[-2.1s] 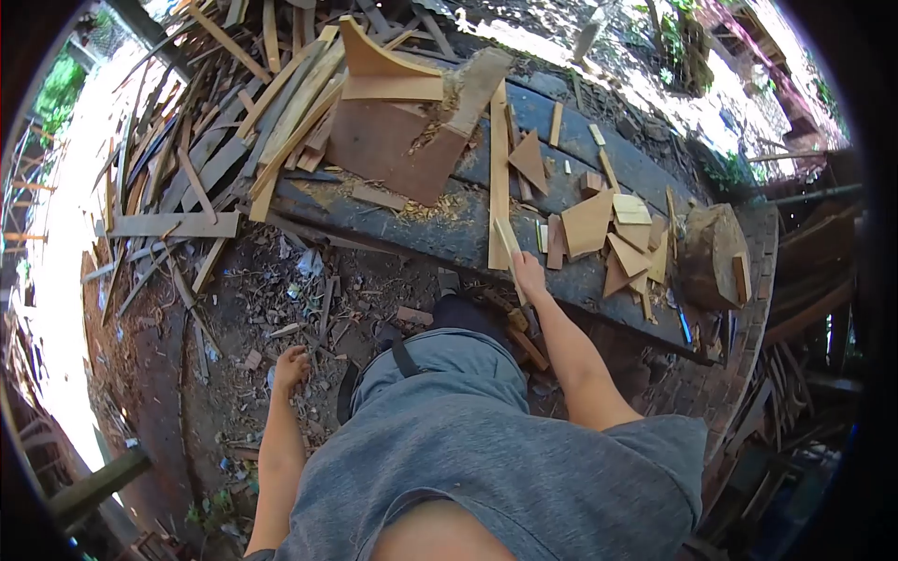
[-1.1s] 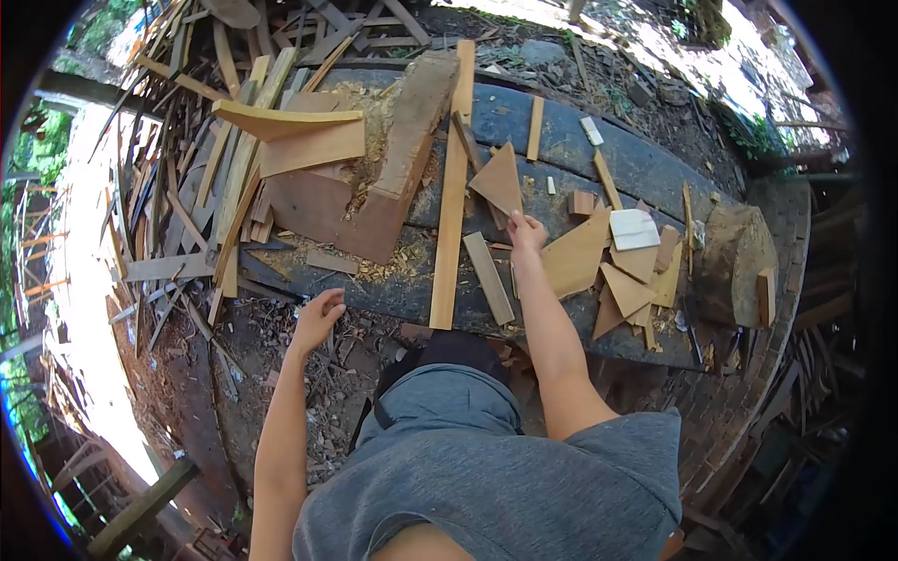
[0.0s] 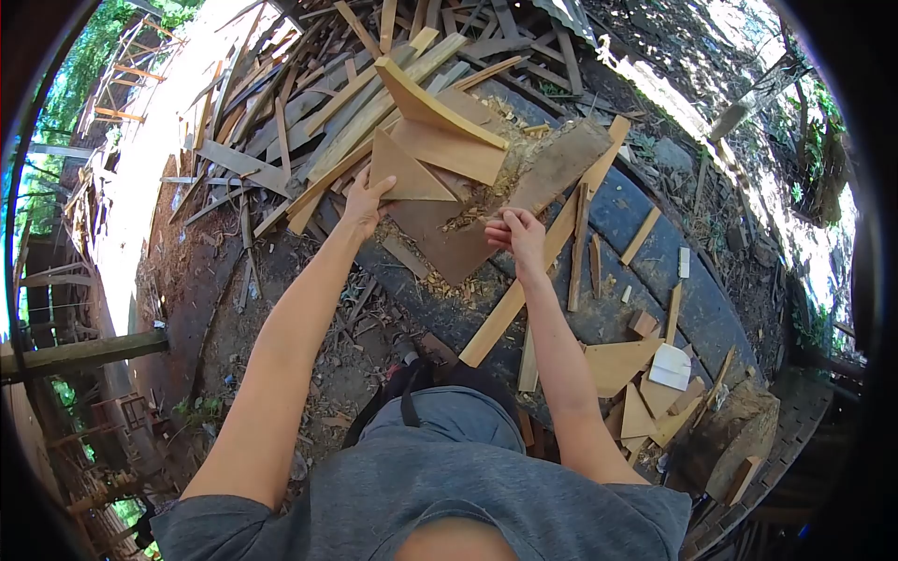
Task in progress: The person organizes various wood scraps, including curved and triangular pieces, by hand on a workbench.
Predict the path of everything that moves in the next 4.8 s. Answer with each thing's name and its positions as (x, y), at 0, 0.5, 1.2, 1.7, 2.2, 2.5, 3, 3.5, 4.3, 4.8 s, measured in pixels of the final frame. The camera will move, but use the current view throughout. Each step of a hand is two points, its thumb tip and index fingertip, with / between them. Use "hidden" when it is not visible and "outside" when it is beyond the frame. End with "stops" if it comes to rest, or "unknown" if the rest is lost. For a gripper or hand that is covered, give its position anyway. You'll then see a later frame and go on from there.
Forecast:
brown triangular wood piece: (403, 171) (471, 220) (581, 273) stops
pale square wood piece: (669, 366) (669, 366) (669, 366) (669, 366) (673, 366) (671, 363) (680, 369) (524, 324) (527, 288) (559, 287)
large angular wood board: (617, 365) (617, 365) (617, 365) (610, 362) (601, 339) stops
tan four-sided wood piece: (658, 396) (658, 396) (658, 396) (658, 396) (658, 396) (658, 396) (658, 396) (658, 396) (635, 379) (633, 374)
left hand: (394, 177)/(380, 164) (467, 230)/(462, 189) (459, 275)/(457, 229) (450, 272)/(441, 234) (474, 277)/(473, 243) (476, 276)/(475, 242) (485, 301)/(495, 272) (522, 322)/(536, 285) (543, 299)/(535, 296) (568, 290)/(570, 278)
right hand: (510, 212)/(501, 211) (468, 264)/(485, 220) (552, 293)/(585, 279) (622, 374)/(636, 391) (647, 370)/(669, 375) (646, 367)/(677, 366) (669, 379)/(675, 380) (569, 346)/(568, 334) (645, 382)/(649, 377) (650, 383)/(662, 388)

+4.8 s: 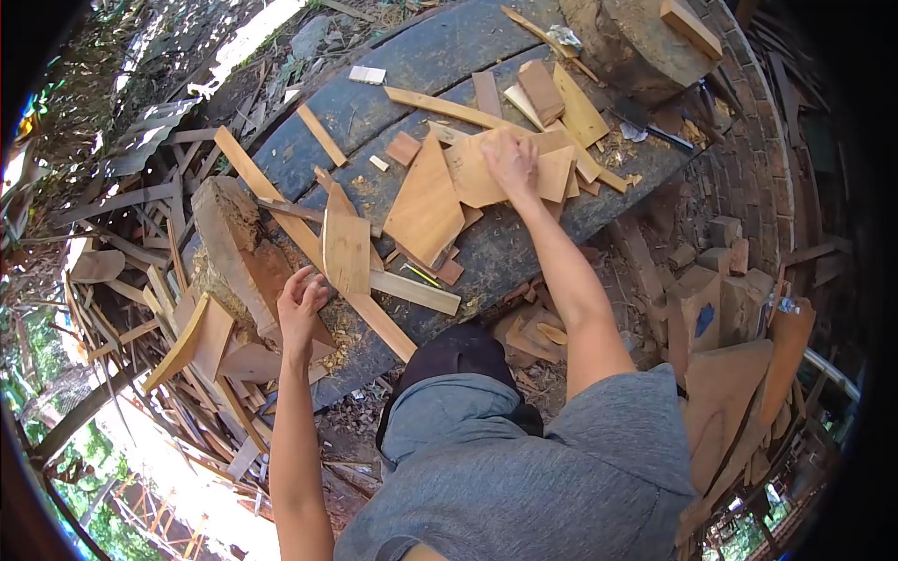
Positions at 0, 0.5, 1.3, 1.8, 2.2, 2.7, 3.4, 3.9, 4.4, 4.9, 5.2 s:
pale square wood piece: (347, 252) (331, 260) (310, 278) stops
tan four-sided wood piece: (477, 170) (457, 186) stops
light triangular wood piece: (554, 171) (554, 171) (465, 182) (243, 345) (199, 355) (198, 361) (205, 387) (206, 395) (201, 391) (200, 386) (196, 385)
long thin wooden strip: (477, 118) (483, 117) (463, 106) stops
left hand: (313, 281)/(311, 268) (322, 289)/(319, 276) (325, 314)/(312, 291) (245, 359)/(252, 340) (245, 381)/(245, 369) (222, 395)/(207, 389) (212, 417)/(207, 415) (216, 418)/(213, 418) (216, 409)/(218, 409) (214, 400)/(215, 399) (211, 398)/(211, 396)
right hand: (493, 150)/(507, 131) (575, 159)/(582, 158) (458, 183)/(463, 164) (244, 338)/(233, 308) (203, 349)/(188, 334) (200, 350)/(186, 346) (203, 343)/(195, 339) (234, 319)/(230, 315) (239, 332)/(237, 329) (250, 333)/(249, 329) (250, 335)/(248, 331)

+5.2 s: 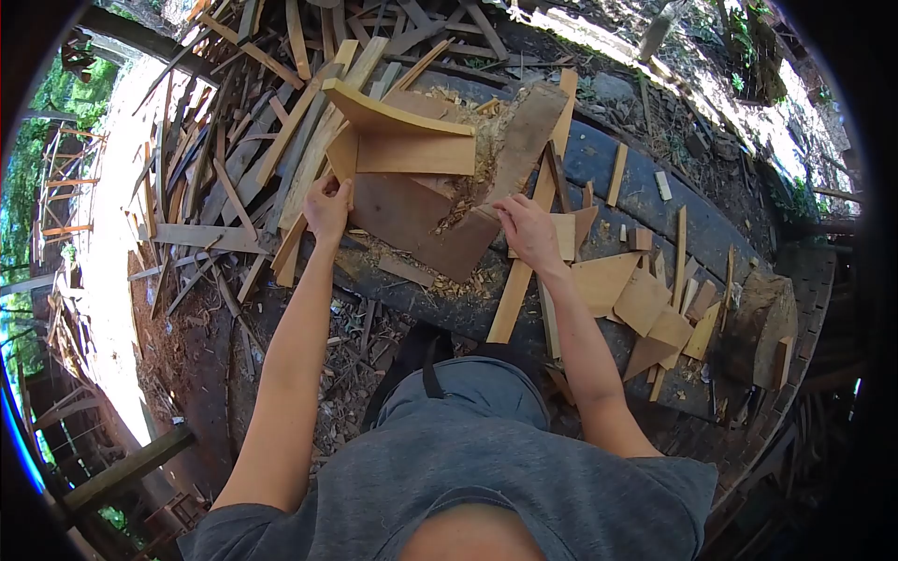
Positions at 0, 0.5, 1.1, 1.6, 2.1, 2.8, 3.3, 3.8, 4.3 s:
light triangular wood piece: (342, 153) (344, 152) (345, 164) (342, 167) (341, 172) (341, 172) (338, 171) stops
left hand: (349, 181)/(344, 179) (350, 177)/(342, 175) (349, 192)/(344, 191) (344, 198)/(337, 196) (346, 204)/(338, 201) (344, 203)/(334, 199) (342, 198)/(332, 195) (339, 187)/(331, 186) (338, 197)/(330, 192)

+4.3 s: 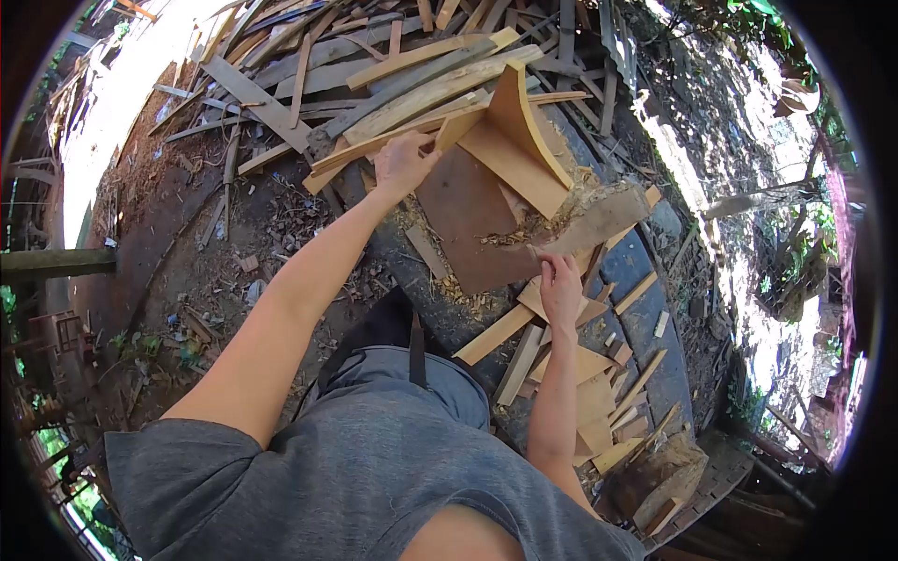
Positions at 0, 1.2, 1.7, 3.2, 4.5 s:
light triangular wood piece: (457, 128) (467, 133) (428, 155) (502, 178) (492, 209)
left hand: (438, 155)/(431, 145) (443, 154)/(435, 147) (403, 175)/(400, 172) (459, 167)/(467, 156) (456, 177)/(455, 179)
right hand: (547, 264)/(546, 259) (551, 269)/(550, 265) (547, 272)/(549, 265) (533, 215)/(539, 208) (508, 244)/(517, 237)

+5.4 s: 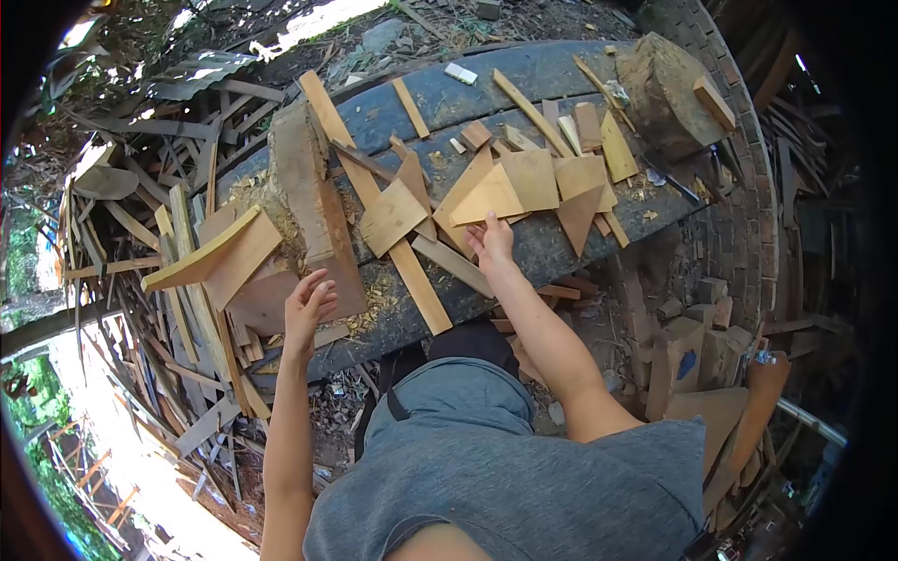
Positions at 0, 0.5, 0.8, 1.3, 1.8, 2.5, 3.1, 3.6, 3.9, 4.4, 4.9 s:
short wooden stick: (410, 108) (410, 108) (410, 108) (412, 109) (398, 229) (295, 285) (247, 285) (259, 271) (261, 279) (384, 284) (438, 229)
left hand: (323, 284)/(325, 272) (376, 264)/(377, 253) (372, 279)/(372, 270) (366, 294)/(366, 289) (396, 232)/(383, 223) (269, 306)/(267, 298) (226, 311)/(229, 309) (227, 303)/(230, 301) (232, 305)/(237, 303) (343, 281)/(348, 281) (416, 230)/(418, 237)
right hand: (481, 212)/(476, 214) (466, 216)/(459, 219) (442, 191)/(441, 185) (419, 138)/(419, 134) (450, 230)/(436, 207) (338, 261)/(325, 251) (260, 270)/(251, 265) (285, 248)/(267, 229) (332, 248)/(324, 228) (468, 232)/(466, 226) (612, 217)/(616, 206)

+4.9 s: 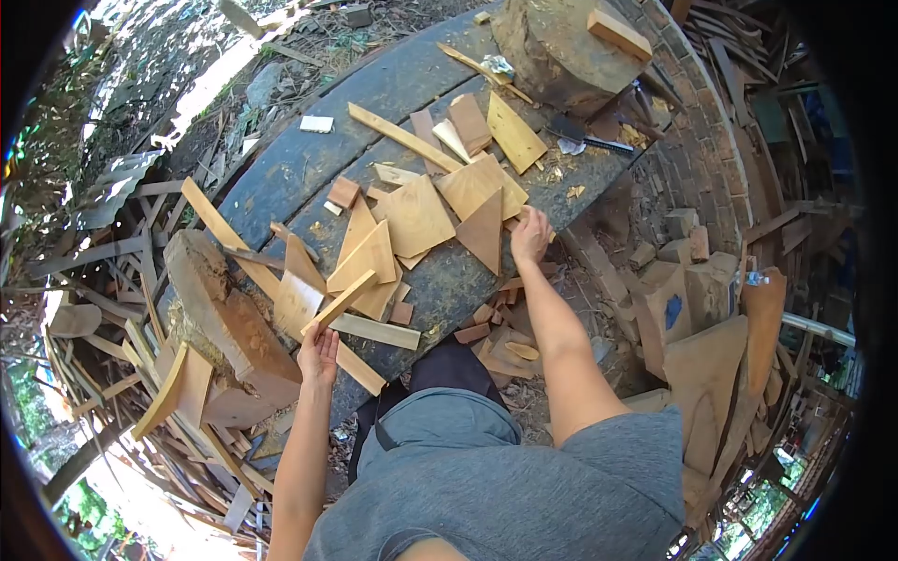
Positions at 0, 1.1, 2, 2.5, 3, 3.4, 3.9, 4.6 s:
short wooden stick: (340, 303) (342, 297) (326, 315) stops
long thin wooden strip: (432, 153) (463, 165) (388, 170) (289, 346) (231, 375) (222, 370) (213, 363) (214, 357)
square wood piece with ring grain: (478, 185) (440, 207) (433, 214) stops
left hand: (312, 322)/(318, 325) (318, 315)/(325, 319) (386, 292)/(380, 277) (266, 402)/(258, 379) (206, 442)/(196, 445) (200, 430)/(201, 424) stops
right hand: (522, 220)/(524, 206) (454, 251)/(440, 243) (435, 285)/(432, 276) (299, 340)/(271, 339) (243, 368)/(233, 364) (227, 368)/(217, 365) (219, 358)/(211, 354) (217, 352)/(209, 349)

